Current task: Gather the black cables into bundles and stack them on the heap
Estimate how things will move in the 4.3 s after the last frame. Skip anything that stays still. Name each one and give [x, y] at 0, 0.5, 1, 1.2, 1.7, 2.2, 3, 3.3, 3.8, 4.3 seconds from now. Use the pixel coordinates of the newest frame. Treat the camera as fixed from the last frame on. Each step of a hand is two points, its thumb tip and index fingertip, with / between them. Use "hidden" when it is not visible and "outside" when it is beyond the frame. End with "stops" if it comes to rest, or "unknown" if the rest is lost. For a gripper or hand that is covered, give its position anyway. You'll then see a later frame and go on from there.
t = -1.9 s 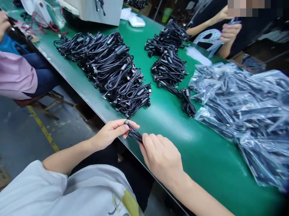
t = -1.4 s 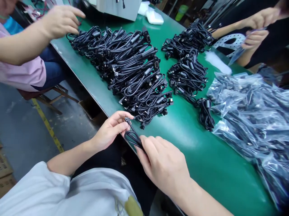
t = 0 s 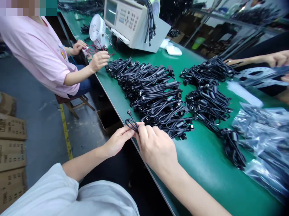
coiled black cable: [133, 125] [105, 93] [93, 73] [89, 59] hidden hidden hidden hidden hidden hidden
coiled black cable: hidden hidden hidden hidden hidden [195, 114] [235, 191] [229, 190] [229, 191] [227, 194]
left hand: [135, 131]/[142, 126] [103, 87]/[105, 87] [81, 62]/[86, 62] [79, 55]/[82, 52] [155, 111]/[156, 104] [181, 123]/[189, 121] [240, 176]/[223, 167] [228, 168]/[222, 163] [240, 173]/[220, 172] [222, 164]/[222, 173]
right hand: [140, 131]/[140, 132] [138, 141]/[137, 129] [148, 150]/[141, 144] [147, 150]/[141, 144] [144, 150]/[140, 148] [174, 173]/[164, 165] [224, 195]/[222, 183] [225, 200]/[218, 184] [232, 202]/[211, 192] [237, 209]/[216, 199]

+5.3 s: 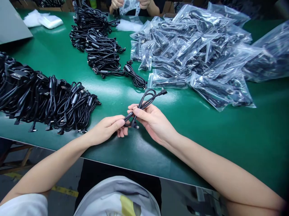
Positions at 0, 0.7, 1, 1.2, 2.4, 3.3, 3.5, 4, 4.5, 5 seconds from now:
coiled black cable: [142, 107] [148, 108] [147, 108] [142, 112] outside outside outside outside [51, 168] [111, 114]
left hand: [129, 120]/[126, 133] [132, 124]/[131, 133] [131, 122]/[132, 131] [123, 125]/[127, 129] outside outside outside outside [20, 152]/[39, 146] [90, 139]/[90, 139]
right hand: [131, 108]/[133, 106] [128, 113]/[139, 114] [129, 112]/[138, 113] [130, 111]/[127, 116] outside outside outside unknown

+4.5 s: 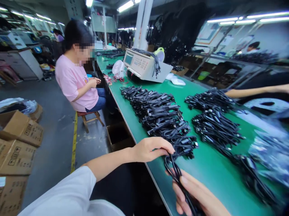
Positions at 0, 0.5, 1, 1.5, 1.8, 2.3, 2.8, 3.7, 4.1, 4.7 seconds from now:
coiled black cable: [181, 183] outside outside outside outside outside outside outside outside outside
coiled black cable: hidden hidden hidden [278, 212] outside outside outside outside outside outside
left hand: [170, 152]/[174, 157] [227, 205]/[216, 200] [180, 131]/[188, 124] outside outside outside/[261, 201] [275, 212]/[265, 215] outside outside outside
right hand: [173, 170]/[167, 175] outside/[256, 210] outside [265, 214]/[249, 200] outside outside outside outside outside outside

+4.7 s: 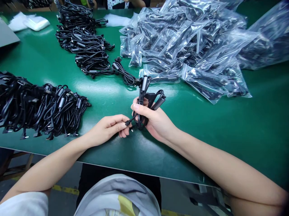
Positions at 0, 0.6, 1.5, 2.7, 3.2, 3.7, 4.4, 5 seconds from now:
coiled black cable: [152, 106] [155, 103] [147, 110] [145, 113] [145, 112] [144, 111] [142, 118] [141, 119]
coiled black cable: [141, 101] [140, 102] [124, 114] [131, 117] [135, 118] [139, 119] [132, 122] [132, 124]
coiled black cable: hidden hidden hidden hidden [59, 101] [108, 102] [119, 116] [121, 123]
left hand: [130, 124]/[130, 129] [130, 124]/[128, 130] [124, 125]/[131, 126] [126, 124]/[131, 133] [64, 105]/[54, 93] [103, 109]/[103, 98] [105, 100]/[106, 92] [107, 100]/[110, 95]
right hand: [131, 105]/[135, 108] [132, 108]/[131, 101] [127, 109]/[133, 121] [127, 113]/[123, 114] unknown

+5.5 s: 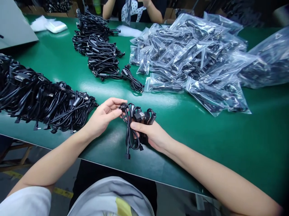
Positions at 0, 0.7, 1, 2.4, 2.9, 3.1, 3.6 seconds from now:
coiled black cable: [148, 121] [145, 125] [142, 127] [164, 109] [166, 108] [167, 108] [159, 113]
coiled black cable: [140, 121] [134, 126] [132, 127] [156, 111] [158, 110] [158, 110] [149, 116]
coiled black cable: [130, 127] [128, 134] [131, 137] [148, 110] [149, 106] [149, 107] [141, 112]
left hand: [123, 110]/[125, 103] [121, 114]/[123, 118] [125, 122]/[121, 123] [132, 128]/[130, 119] [132, 123]/[134, 124] [132, 122]/[134, 124] [129, 114]/[130, 111]
right hand: [127, 124]/[132, 127] [125, 133]/[135, 137] [126, 136]/[135, 137] [145, 106]/[143, 104] [147, 103]/[145, 103] [149, 103]/[145, 103] [137, 116]/[135, 114]

